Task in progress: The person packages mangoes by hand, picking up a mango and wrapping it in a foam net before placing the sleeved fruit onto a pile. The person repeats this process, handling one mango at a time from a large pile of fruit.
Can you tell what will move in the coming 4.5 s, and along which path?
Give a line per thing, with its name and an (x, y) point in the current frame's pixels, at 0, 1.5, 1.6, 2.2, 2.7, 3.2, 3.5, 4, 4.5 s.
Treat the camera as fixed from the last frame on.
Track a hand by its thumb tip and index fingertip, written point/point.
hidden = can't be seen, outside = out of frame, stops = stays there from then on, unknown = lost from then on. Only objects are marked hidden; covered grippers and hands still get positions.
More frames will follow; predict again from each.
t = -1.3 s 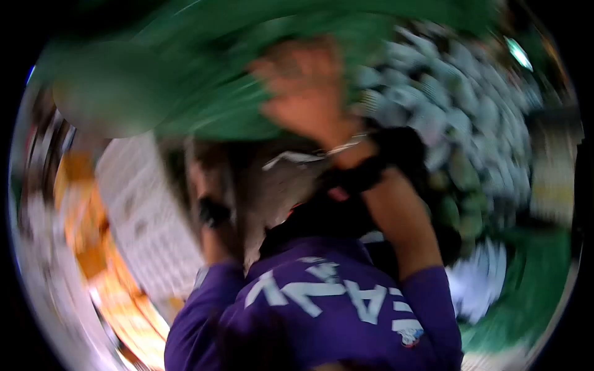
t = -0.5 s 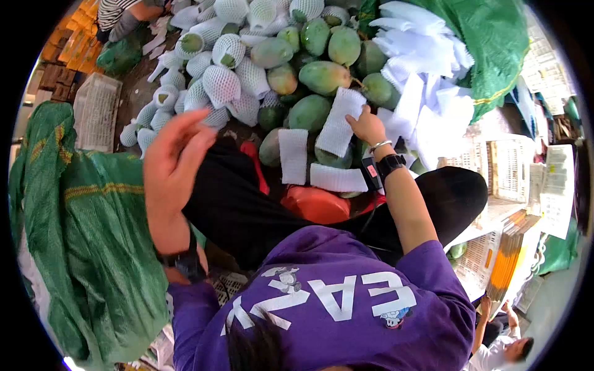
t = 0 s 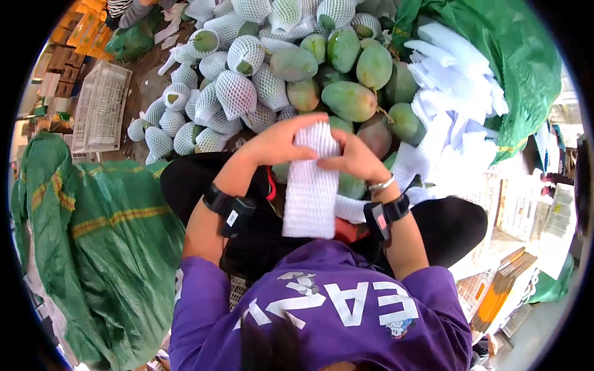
white foam net sleeve: (312, 181) (286, 57) (267, 52) (198, 98) (155, 65) (148, 48) (148, 48) hidden hidden
green mango: (293, 64) (290, 65) (274, 60) (205, 94) (157, 65) (148, 48) (148, 48) hidden hidden
mango in white foam net: (245, 55) (245, 55) (245, 55) (245, 55) (245, 55) (245, 55) (245, 55) (155, 52) (129, 71)
white foam net sleeve: (304, 175) (304, 175) (304, 175) (304, 175) (304, 175) (286, 182) (287, 180) (282, 154) (257, 136)
left hand: (314, 150)/(324, 116) (282, 56)/(283, 51) (266, 52)/(278, 58) (219, 106)/(225, 93) (177, 66)/(178, 63) (210, 62)/(195, 76) (204, 60)/(202, 79) (163, 52)/(175, 48) (286, 116)/(311, 83)
right hand: (324, 162)/(319, 140) (322, 64)/(322, 72) (312, 53)/(312, 59) (264, 94)/(270, 99) (318, 184)/(323, 172) (284, 177)/(275, 153) (291, 163)/(292, 152) (297, 142)/(303, 138) (290, 117)/(288, 90)

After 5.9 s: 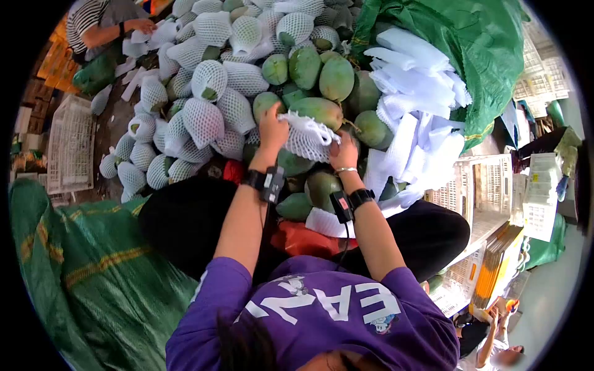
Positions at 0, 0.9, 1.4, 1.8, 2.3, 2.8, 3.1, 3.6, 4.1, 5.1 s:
white foam net sleeve: (308, 137) (309, 144) (198, 119) (110, 119) (88, 170) stops
green-orange mango: (316, 113) (307, 144) (192, 116) (109, 121) (89, 170) stops
white foam net sleeve: hidden hidden hidden (384, 96) (375, 93) (318, 202) (378, 144) (359, 126) (313, 115) (144, 115)
green mango: (373, 129) (373, 129) (373, 129) (373, 129) (373, 129) (373, 129) (365, 130) (353, 132) (311, 126) (146, 114)
left hand: (283, 116)/(279, 102) (267, 133)/(286, 128) (184, 139)/(186, 129) (118, 117)/(121, 115) (302, 126)/(299, 98) (343, 173)/(338, 161) (384, 141)/(382, 126) (348, 110)/(344, 110) (291, 109)/(292, 112) (163, 121)/(159, 118)
right hand: (333, 141)/(341, 129) (329, 113)/(313, 119) (266, 129)/(270, 123) (385, 95)/(384, 77) (378, 102)/(377, 87) (332, 189)/(331, 179) (376, 144)/(373, 134) (376, 126)/(374, 129) (331, 105)/(329, 106) (321, 69)/(335, 49)

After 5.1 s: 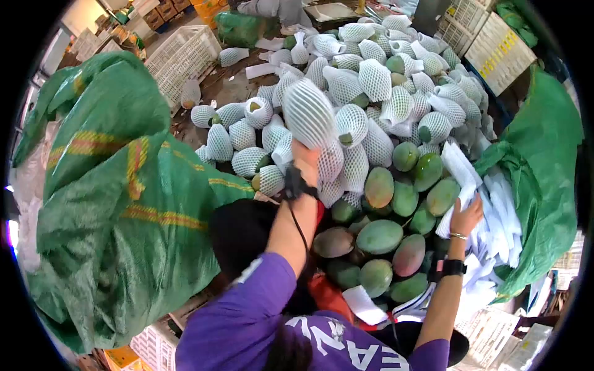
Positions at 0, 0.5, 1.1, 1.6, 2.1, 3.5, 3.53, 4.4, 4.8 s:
white foam net sleeve: (309, 113) (283, 70) hidden hidden hidden hidden hidden hidden hidden
green mango: (309, 113) (285, 71) hidden hidden hidden hidden hidden hidden hidden
white foam net sleeve: (457, 211) (453, 208) (371, 272) (416, 179) (409, 177) (401, 199) (401, 203) (356, 245) (383, 232)
shiny green mango: (428, 172) (428, 172) (428, 172) (428, 172) (414, 178) (375, 270) stops
left hand: (322, 135)/(317, 127) (286, 80)/(292, 78) (397, 262)/(402, 255) (399, 178)/(400, 176) (406, 172)/(417, 174) (380, 177)/(385, 178) (380, 182)/(384, 183) (343, 228)/(341, 229) (373, 220)/(372, 222)
right hand: (455, 199)/(474, 192) (461, 202)/(483, 186) (395, 263)/(395, 256) (442, 166)/(443, 161) (435, 163)/(438, 159) (426, 198)/(419, 197) (426, 204)/(420, 204) (385, 249)/(381, 255) (410, 220)/(411, 224)

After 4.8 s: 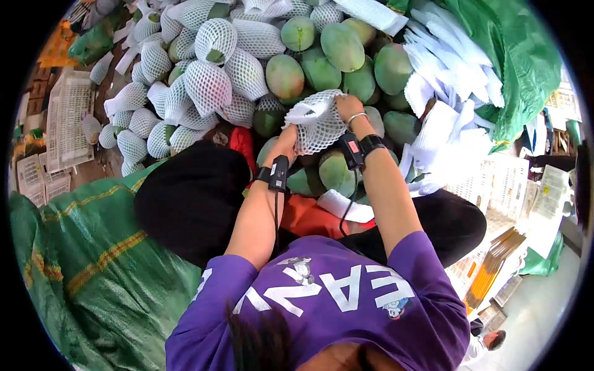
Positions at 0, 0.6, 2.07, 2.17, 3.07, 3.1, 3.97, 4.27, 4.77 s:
white foam net sleeve: (316, 122) (278, 118) (285, 113) (281, 111) (304, 112) (302, 108) (124, 80) hidden hidden
large green mango: (318, 128) (288, 122) (291, 118) (289, 117) (310, 105) (307, 102) (125, 80) hidden hidden
white foam net sleeve: (373, 13) (373, 13) (373, 13) (373, 13) (373, 13) (373, 13) (361, 4) outside (330, 140)
left hand: (296, 116)/(299, 117) (263, 109)/(280, 99) (242, 104)/(269, 82) (246, 103)/(274, 81) (293, 127)/(290, 112) (291, 129)/(290, 114) (129, 81)/(130, 75) (137, 48)/(141, 48) (336, 114)/(341, 75)
right hand: (337, 93)/(343, 98) (305, 96)/(300, 83) (309, 76)/(286, 77) (284, 69)/(259, 75) (316, 90)/(318, 89) (314, 89)/(316, 88) (353, 11)/outside (361, 6)/outside (342, 123)/(347, 108)

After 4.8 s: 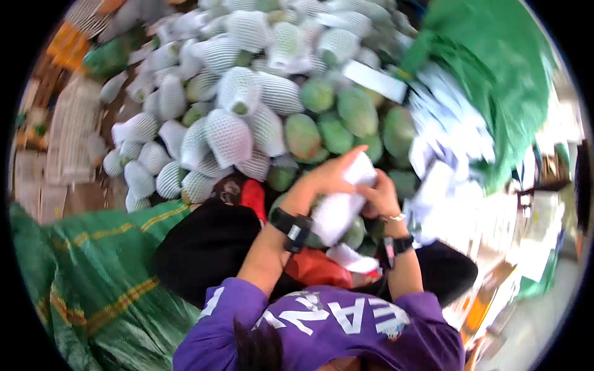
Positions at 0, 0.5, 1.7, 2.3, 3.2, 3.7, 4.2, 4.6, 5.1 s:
white foam net sleeve: (343, 199) (384, 150) (305, 172) (132, 110) hidden hidden hidden hidden hidden
pale green mango: (357, 111) (357, 111) (304, 157) (138, 109) hidden hidden hidden hidden hidden
white foam net sleeve: hidden hidden hidden (423, 151) (361, 252) (381, 208) (369, 191) (374, 187) (256, 148)
reddish mango: (371, 192) (371, 192) (371, 192) (371, 192) (371, 192) (373, 206) (360, 192) (364, 189) (260, 139)
left hand: (359, 183)/(365, 148) (356, 137)/(359, 129) (284, 150)/(292, 141) (133, 113)/(135, 106) (353, 245)/(345, 238) (370, 180)/(374, 168) (352, 169)/(356, 168) (329, 165)/(349, 162) (234, 155)/(243, 138)
right hand: (360, 188)/(364, 174) (379, 161)/(377, 152) (333, 151)/(335, 154) (421, 158)/(423, 142) (370, 224)/(369, 221) (380, 218)/(383, 211) (384, 196)/(385, 191) (403, 178)/(396, 175) (334, 210)/(340, 203)

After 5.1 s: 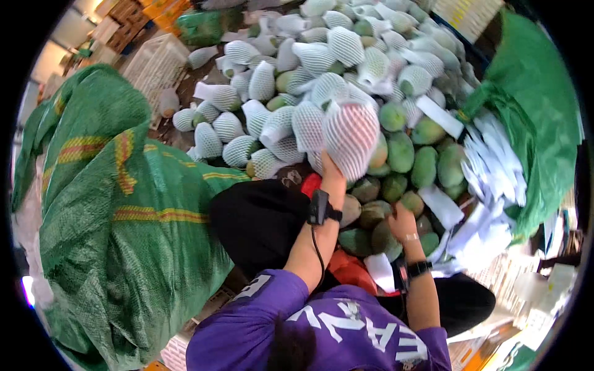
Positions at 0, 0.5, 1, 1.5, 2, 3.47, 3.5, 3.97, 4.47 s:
white foam net sleeve: (351, 135) (242, 63) (206, 81) hidden hidden hidden hidden hidden hidden
reddish mango: (351, 133) (242, 64) (206, 81) hidden hidden hidden hidden hidden hidden
white foam net sleeve: (380, 272) (376, 270) (392, 257) (411, 219) (395, 237) (251, 73) (247, 75) hidden hidden
green mango: (387, 238) (387, 238) (387, 238) (387, 238) (391, 238) (254, 77) (250, 78) hidden hidden
white foam net sleeve: hidden hidden hidden hidden hidden (447, 235) (448, 235) (413, 211) (379, 257)
left hand: (323, 140)/(334, 129) (239, 63)/(244, 57) (409, 244)/(417, 232) (406, 199)/(406, 194) (402, 216)/(400, 205) (261, 81)/(258, 79) (250, 80)/(248, 78) (384, 158)/(391, 148) (387, 240)/(388, 236)
right hand: (389, 212)/(395, 209) (380, 267)/(387, 261) (406, 251)/(408, 243) (424, 230)/(423, 223) (398, 241)/(394, 245) (438, 235)/(446, 240) (437, 239)/(444, 240) (423, 205)/(433, 180) (418, 216)/(421, 204)

